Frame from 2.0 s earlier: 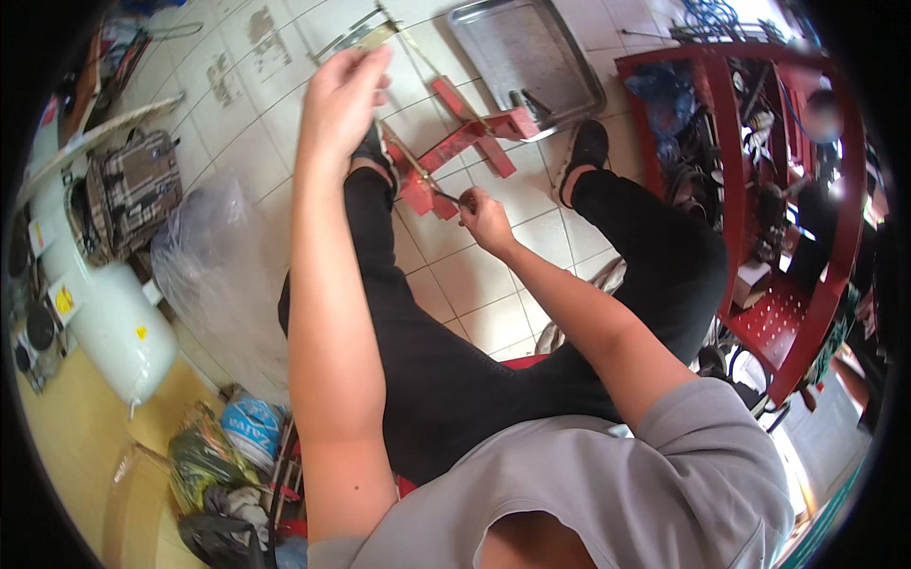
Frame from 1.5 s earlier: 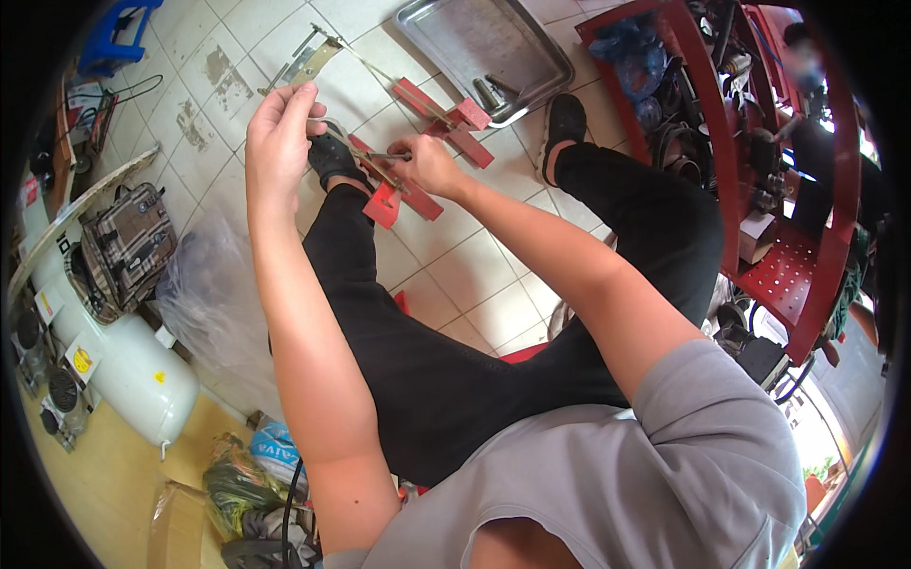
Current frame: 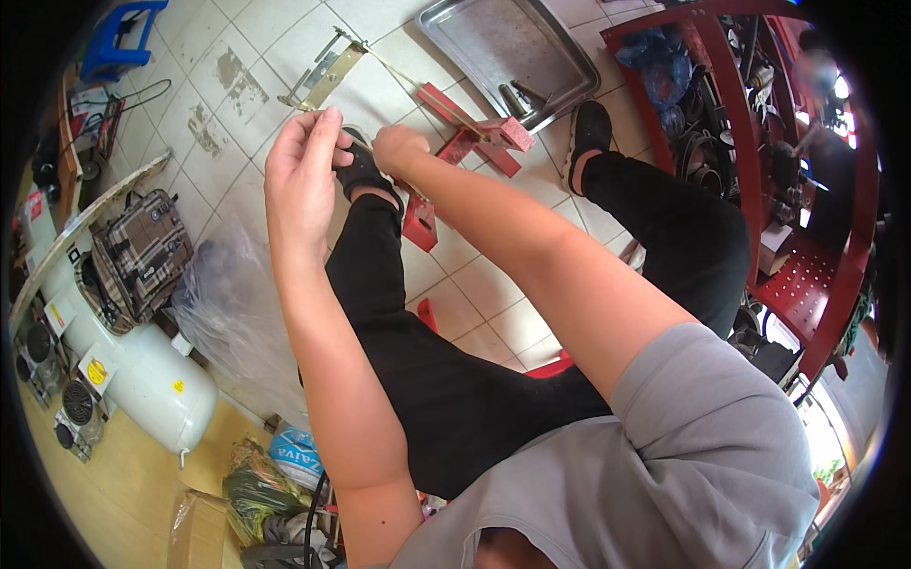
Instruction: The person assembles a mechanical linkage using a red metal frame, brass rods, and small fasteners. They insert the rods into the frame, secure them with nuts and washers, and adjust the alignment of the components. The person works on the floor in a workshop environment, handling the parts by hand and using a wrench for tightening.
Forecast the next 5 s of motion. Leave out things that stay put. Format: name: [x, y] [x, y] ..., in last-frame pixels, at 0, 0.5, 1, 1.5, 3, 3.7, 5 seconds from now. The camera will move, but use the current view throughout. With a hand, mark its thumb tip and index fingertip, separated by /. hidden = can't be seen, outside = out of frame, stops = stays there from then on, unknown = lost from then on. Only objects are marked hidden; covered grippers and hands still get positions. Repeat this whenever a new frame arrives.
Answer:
small silver wrench: [405, 177] [395, 177] [455, 209] [451, 211] [406, 170] [437, 194] [452, 185]
left hand: [331, 109]/[342, 116] [337, 95]/[346, 107] [352, 86]/[361, 98] [373, 81]/[376, 95] [346, 102]/[357, 115] [366, 88]/[369, 103] [378, 87]/[378, 101]
right hand: [386, 153]/[389, 148] [403, 174]/[412, 173] [464, 224]/[459, 219] [473, 231]/[465, 227] [384, 160]/[395, 154] [434, 203]/[432, 188] [459, 187]/[458, 177]

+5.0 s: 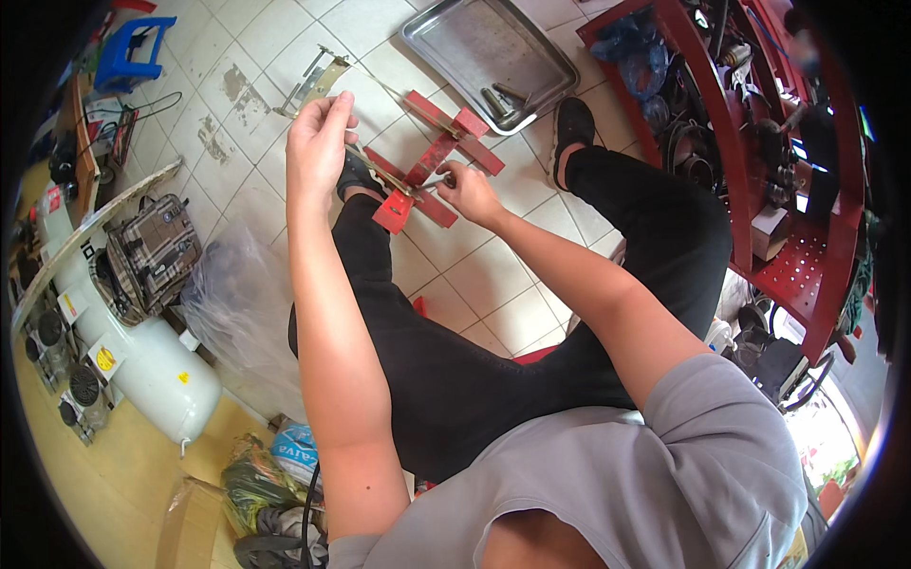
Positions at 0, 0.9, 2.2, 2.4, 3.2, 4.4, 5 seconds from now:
small silver wrench: [434, 182] [389, 163] [398, 177] [419, 196] [433, 198] [421, 146] [393, 168]
right hand: [441, 184]/[441, 175] [370, 145]/[390, 145] [404, 190]/[413, 184] [438, 220]/[438, 209] [465, 220]/[458, 212] [430, 152]/[430, 140] [378, 153]/[388, 152]

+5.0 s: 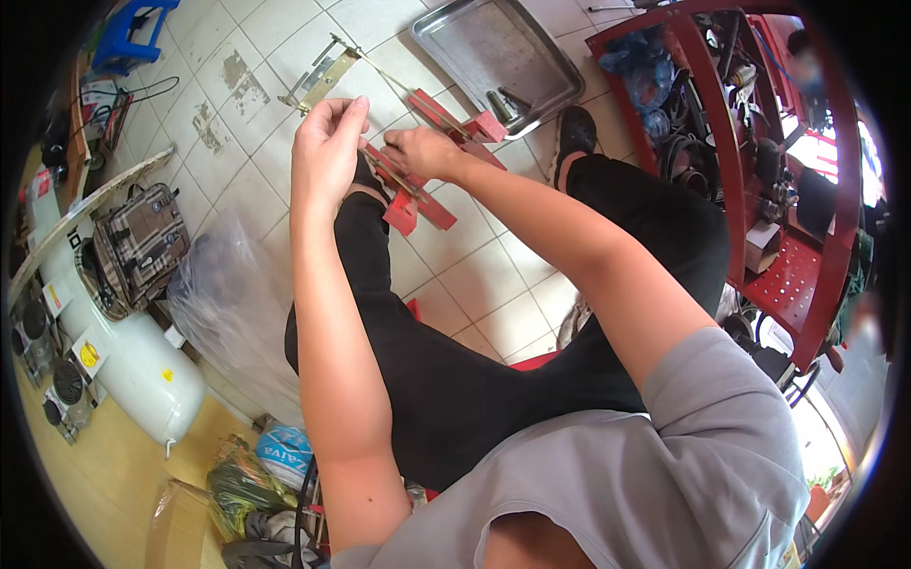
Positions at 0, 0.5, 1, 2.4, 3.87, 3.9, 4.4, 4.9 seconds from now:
small silver wrench: [397, 166] [400, 177] [402, 185] [393, 174] [438, 173] [435, 175] [401, 181] [398, 180]
left hand: [363, 98]/[363, 112] [356, 106]/[359, 117] [347, 103]/[356, 112] [361, 92]/[363, 104] [407, 147]/[383, 122] [404, 147]/[380, 122] [398, 138]/[380, 121] [394, 139]/[380, 126]
right hand: [383, 151]/[392, 150] [392, 128]/[399, 136] [380, 140]/[386, 145] [388, 162]/[390, 158] [441, 173]/[452, 173] [436, 175]/[446, 174] [393, 160]/[396, 158] [385, 151]/[391, 146]

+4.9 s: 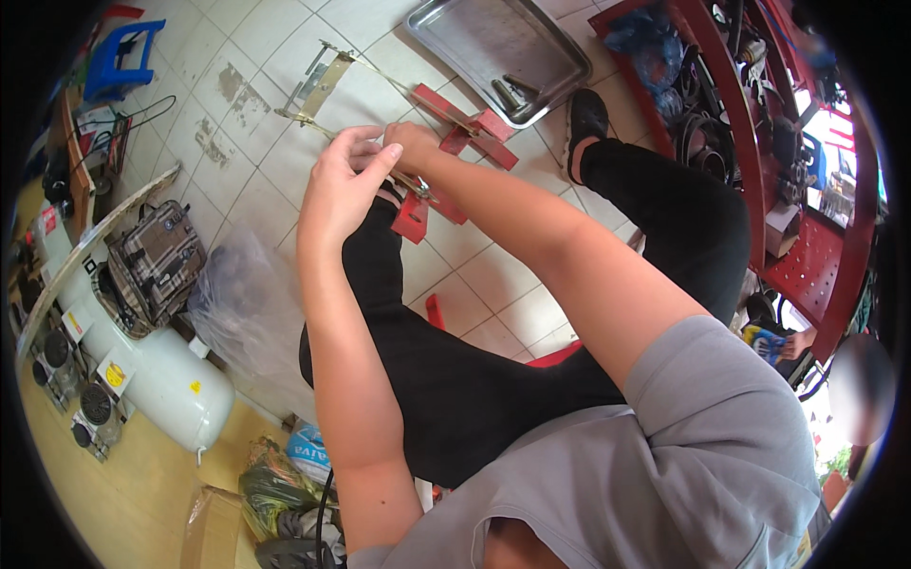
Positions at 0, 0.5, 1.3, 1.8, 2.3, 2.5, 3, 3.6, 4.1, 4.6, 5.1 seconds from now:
small silver wrench: [407, 179] [420, 178] [445, 199] [474, 190] [482, 181] [491, 208] [467, 186] [468, 180] [479, 180] [479, 177] [473, 181]
left hand: [395, 147]/[379, 133] [395, 135]/[385, 124] [394, 129]/[380, 119] [382, 128]/[370, 120] [348, 172]/[348, 178] [376, 195]/[378, 196] [411, 193]/[412, 190] [426, 186]/[426, 181] [430, 189]/[426, 181] [432, 191]/[433, 187] [416, 194]/[416, 185]
right hand: [390, 151]/[396, 145] [378, 152]/[377, 146] [467, 218]/[457, 208] [485, 199]/[484, 186] [500, 195]/[503, 185] [517, 229]/[515, 215] [494, 204]/[491, 185] [484, 198]/[486, 183] [501, 196]/[499, 185] [499, 193]/[497, 182] [493, 198]/[491, 183]

